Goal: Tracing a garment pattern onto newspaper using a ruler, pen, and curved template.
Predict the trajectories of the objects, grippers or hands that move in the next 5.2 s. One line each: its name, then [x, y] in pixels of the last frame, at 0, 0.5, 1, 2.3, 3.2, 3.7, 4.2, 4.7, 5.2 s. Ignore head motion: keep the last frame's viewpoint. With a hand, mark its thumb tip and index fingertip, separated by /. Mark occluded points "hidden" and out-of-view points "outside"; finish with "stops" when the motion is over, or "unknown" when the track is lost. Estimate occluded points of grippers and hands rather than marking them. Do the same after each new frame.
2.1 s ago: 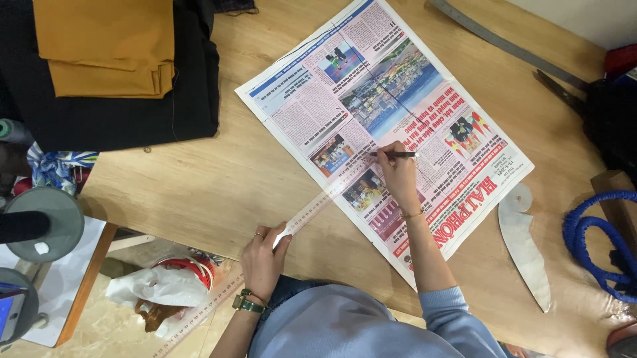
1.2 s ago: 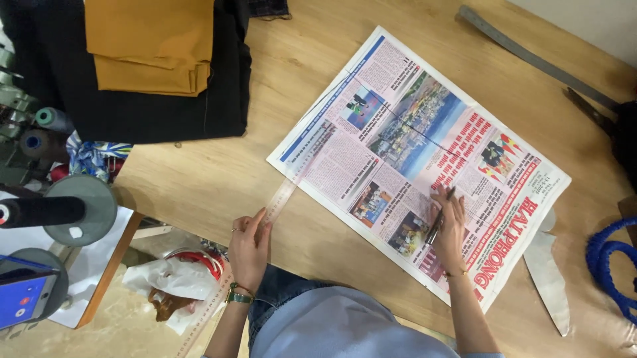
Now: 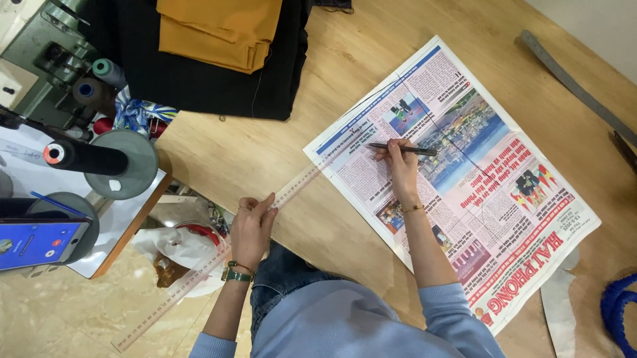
long clear ruler: [249, 232] [249, 232] [246, 231] [390, 200] [402, 186] stops
black pen: [403, 148] [403, 147] [391, 124] [463, 262] [452, 249] stops
left hand: [274, 209]/[273, 197] [275, 210]/[274, 196] [275, 212]/[273, 197] [379, 183]/[384, 174] [362, 168]/[359, 132] [361, 169]/[354, 135] stops
right hand: [392, 141]/[389, 142] [391, 140]/[388, 142] [375, 122]/[374, 124] [440, 244]/[455, 254] [429, 234]/[450, 239] [431, 233]/[451, 237] [435, 230]/[453, 235] stops

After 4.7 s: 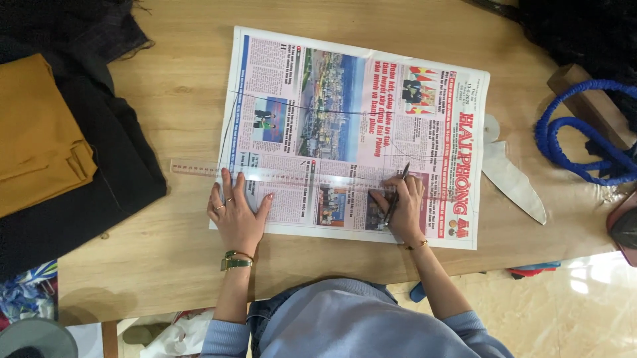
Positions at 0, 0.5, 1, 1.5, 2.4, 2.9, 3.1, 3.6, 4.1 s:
long clear ruler: [310, 180] [312, 180] [313, 180] [310, 180] [311, 176] [316, 166] stops
black pen: [396, 194] [396, 196] [397, 196] [396, 194] [398, 186] [403, 184] stops
left hand: [271, 197]/[241, 176] [271, 198]/[241, 176] [271, 198]/[241, 177] [275, 188]/[267, 177] [248, 178]/[238, 166] [235, 180]/[228, 158] [236, 180]/[222, 150] [236, 182]/[224, 157] [236, 180]/[223, 158]
right hand: [372, 193]/[386, 186] [373, 194]/[387, 186] [372, 194]/[387, 186] [372, 193]/[387, 185] [372, 186]/[386, 175] [378, 180]/[395, 172] stops

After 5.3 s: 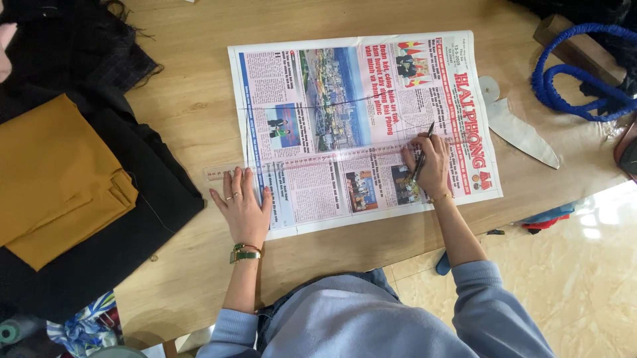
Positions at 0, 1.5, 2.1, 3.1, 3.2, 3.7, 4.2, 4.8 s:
black pen: [422, 153] [423, 150] [426, 152] [268, 193] [267, 192] [367, 172] [297, 187] [385, 160]
left hand: [265, 189]/[249, 171] [266, 189]/[249, 171] [262, 171]/[255, 173] [304, 165]/[278, 158] [310, 166]/[278, 158] [311, 164]/[284, 160] [323, 151]/[343, 156] [333, 150]/[350, 157]
right hand: [403, 149]/[413, 144] [400, 148]/[414, 139] [418, 144]/[419, 136] [256, 192]/[254, 187] [257, 192]/[255, 188] [359, 170]/[357, 169] [286, 187]/[283, 181] [377, 160]/[374, 158]

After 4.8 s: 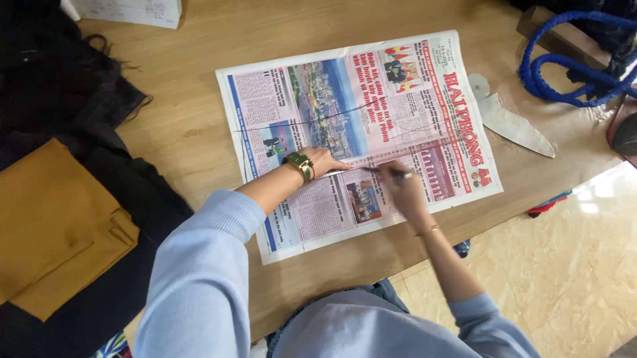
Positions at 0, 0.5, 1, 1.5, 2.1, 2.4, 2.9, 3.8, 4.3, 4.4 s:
folded newspaper: [359, 139] [359, 139] [359, 139] [360, 135] [378, 142] [378, 142] [378, 142] [371, 143] [383, 152] [387, 149]
long clear ruler: [343, 166] [344, 166] [345, 165] [372, 162] [393, 180] [393, 173] [390, 172] [391, 176] [337, 160] [332, 154]
black pen: [388, 172] [347, 193] [416, 201] [410, 198] [452, 162] [425, 149] [419, 149] [449, 163] [474, 165] [476, 172]
left hand: [333, 164]/[351, 170] [331, 164]/[351, 170] [326, 182]/[327, 161] [380, 167]/[373, 155] [398, 191]/[386, 174] [399, 190]/[388, 175] [398, 190]/[385, 175] [398, 189]/[381, 174] [349, 163]/[344, 162] [363, 163]/[354, 154]
right hand: [380, 173]/[377, 171] [336, 194]/[334, 193] [402, 212]/[401, 205] [401, 219]/[402, 211] [444, 163]/[439, 162] [419, 147]/[414, 152] [413, 151]/[408, 153] [441, 174]/[434, 165] [458, 179]/[457, 168] [455, 191]/[458, 177]

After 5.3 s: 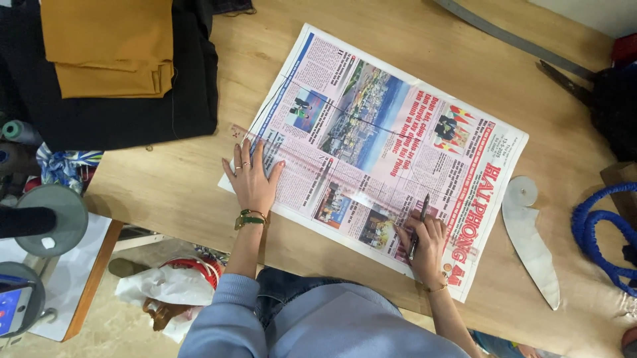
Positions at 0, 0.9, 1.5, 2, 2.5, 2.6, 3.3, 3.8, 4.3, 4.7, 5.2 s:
black pen: [419, 225] [419, 225] [421, 225] [421, 226] [421, 224] [422, 224] [367, 182] [276, 120] [350, 167] [354, 170] [387, 200]
left hand: [282, 162]/[260, 144] [281, 162]/[261, 143] [288, 158]/[260, 143] [289, 158]/[261, 142] [288, 158]/[260, 143] [288, 158]/[260, 142] [293, 160]/[261, 141] [306, 166]/[261, 142] [301, 163]/[261, 141] stops
right hand: [397, 228]/[408, 227] [398, 228]/[408, 227] [399, 226]/[409, 224] [400, 226]/[410, 224] [402, 226]/[409, 222] [400, 225]/[409, 221] [356, 177]/[354, 165] [263, 125]/[263, 125] [338, 170]/[339, 170] [342, 171]/[343, 174] [364, 209]/[372, 192]

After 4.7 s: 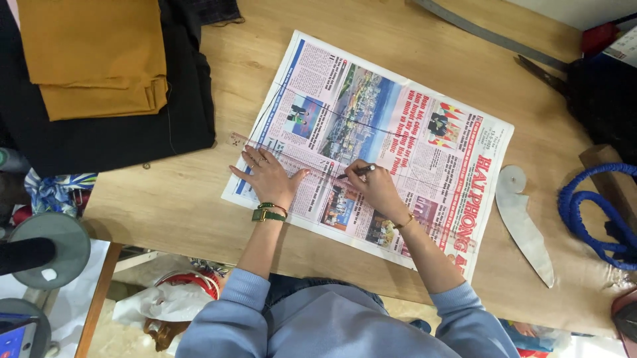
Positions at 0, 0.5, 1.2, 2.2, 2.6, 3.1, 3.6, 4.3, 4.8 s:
black pen: [357, 172] [392, 199] [433, 210] [433, 212] [432, 213] [434, 212] [434, 211] [433, 211] [406, 204]
left hand: [305, 170]/[263, 151] [303, 172]/[262, 150] [316, 188]/[322, 179] [313, 188]/[324, 174] [322, 195]/[328, 185] [323, 194]/[328, 185] [322, 193]/[327, 184] [321, 192]/[327, 184] [335, 202]/[331, 189]
right hand: [346, 174]/[346, 177] [370, 210]/[376, 192] [410, 210]/[426, 201] [410, 211]/[425, 203] [410, 211]/[425, 203] [410, 211]/[425, 202] [410, 211]/[425, 202] [412, 211]/[425, 202] [404, 198]/[399, 194]

